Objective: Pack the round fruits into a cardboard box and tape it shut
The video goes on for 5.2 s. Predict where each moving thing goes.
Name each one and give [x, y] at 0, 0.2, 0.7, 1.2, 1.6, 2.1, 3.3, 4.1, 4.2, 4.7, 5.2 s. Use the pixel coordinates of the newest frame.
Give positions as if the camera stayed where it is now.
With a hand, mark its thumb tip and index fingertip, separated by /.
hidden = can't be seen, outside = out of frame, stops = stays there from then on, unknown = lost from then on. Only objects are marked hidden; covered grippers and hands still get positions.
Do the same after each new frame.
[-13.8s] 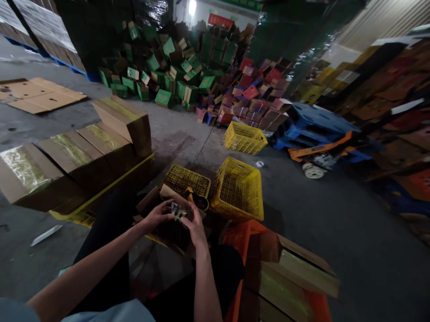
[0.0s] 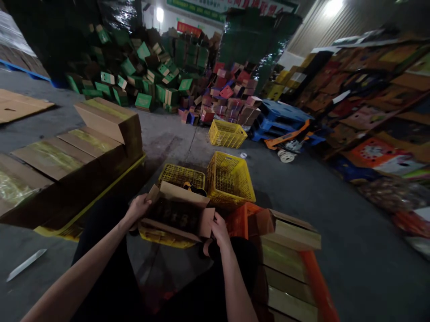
left hand: [150, 200]/[150, 202] [154, 195]/[154, 195] [148, 198]/[148, 189] [152, 196]/[154, 192] [151, 199]/[155, 193] [151, 208]/[155, 199] [153, 207]/[159, 201] [156, 208]/[161, 202] [156, 208]/[162, 202] [158, 208]/[163, 205] [158, 210]/[164, 207]

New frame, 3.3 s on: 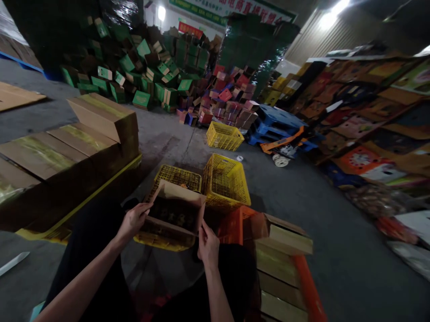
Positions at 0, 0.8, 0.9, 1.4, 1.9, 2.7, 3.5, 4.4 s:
left hand: [148, 210]/[154, 204] [151, 211]/[156, 204] [151, 211]/[156, 205] [152, 211]/[157, 209] [152, 213]/[158, 210] [152, 216]/[159, 210] stops
right hand: [202, 228]/[201, 219] [198, 227]/[197, 218] [198, 227]/[196, 218] [196, 226]/[194, 217] [194, 225]/[193, 218] [192, 227]/[189, 220] [190, 227]/[188, 222] [183, 235]/[187, 223]

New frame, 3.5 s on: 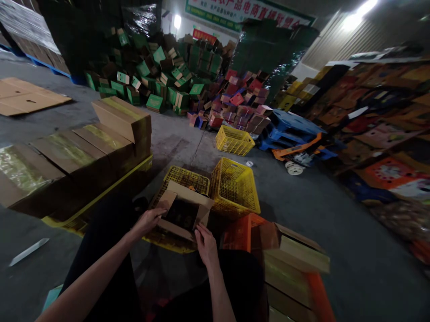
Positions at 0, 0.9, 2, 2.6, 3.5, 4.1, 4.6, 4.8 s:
left hand: [159, 217]/[167, 211] [162, 216]/[167, 212] [164, 208]/[162, 213] [161, 217]/[162, 209] [161, 209]/[159, 202] [161, 207]/[158, 198] stops
right hand: [197, 230]/[195, 225] [189, 237]/[193, 226] [200, 238]/[198, 228] [201, 235]/[200, 230] [204, 229]/[202, 230] stops

